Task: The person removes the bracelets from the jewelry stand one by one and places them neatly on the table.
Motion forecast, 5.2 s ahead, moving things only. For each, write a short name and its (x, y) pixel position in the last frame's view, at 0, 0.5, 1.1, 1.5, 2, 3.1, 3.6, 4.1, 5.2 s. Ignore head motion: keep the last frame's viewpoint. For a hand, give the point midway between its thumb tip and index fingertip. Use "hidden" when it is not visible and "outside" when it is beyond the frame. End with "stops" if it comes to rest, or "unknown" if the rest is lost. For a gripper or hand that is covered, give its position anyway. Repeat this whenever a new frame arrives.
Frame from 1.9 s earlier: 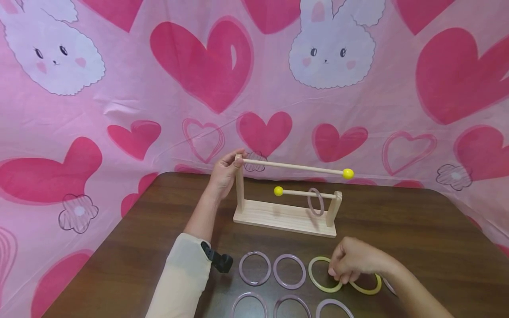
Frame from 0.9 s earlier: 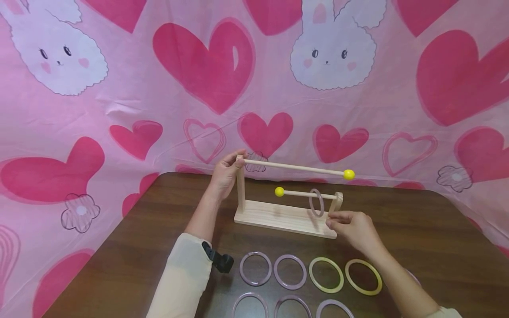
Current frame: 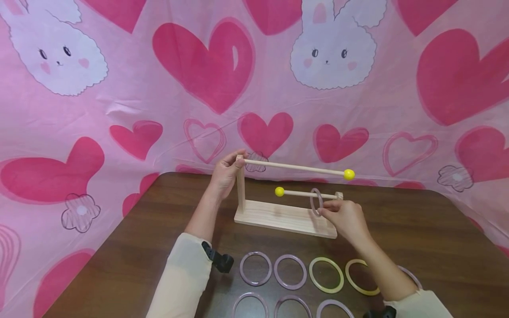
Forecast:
translucent pale pink bangle: (317, 202) (315, 202) (313, 200) (312, 199) (310, 198) (302, 196) (297, 196) (293, 196) (280, 192)
right hand: (322, 210) (324, 210) (322, 208) (321, 207) (319, 205) (311, 202) (305, 203) (301, 202) (292, 196)

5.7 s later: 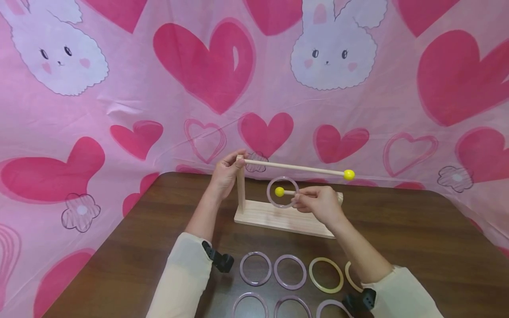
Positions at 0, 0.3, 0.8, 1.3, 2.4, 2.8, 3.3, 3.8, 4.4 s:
translucent pale pink bangle: (282, 192) (285, 192) (292, 192) (306, 190) (324, 206) (331, 213) (336, 220) (342, 233) (351, 251)
right hand: (296, 197) (297, 197) (304, 199) (317, 197) (339, 212) (347, 215) (352, 222) (356, 232) (363, 247)

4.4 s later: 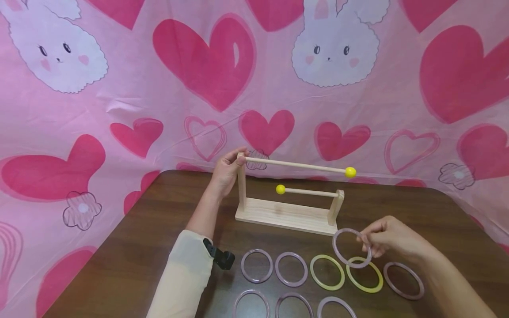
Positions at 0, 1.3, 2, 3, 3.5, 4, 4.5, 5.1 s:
translucent pale pink bangle: (352, 248) (383, 296) (390, 309) (383, 315) (382, 315) stops
right hand: (365, 244) (396, 285) (399, 299) (393, 313) (392, 313) (391, 307) (391, 302) unknown

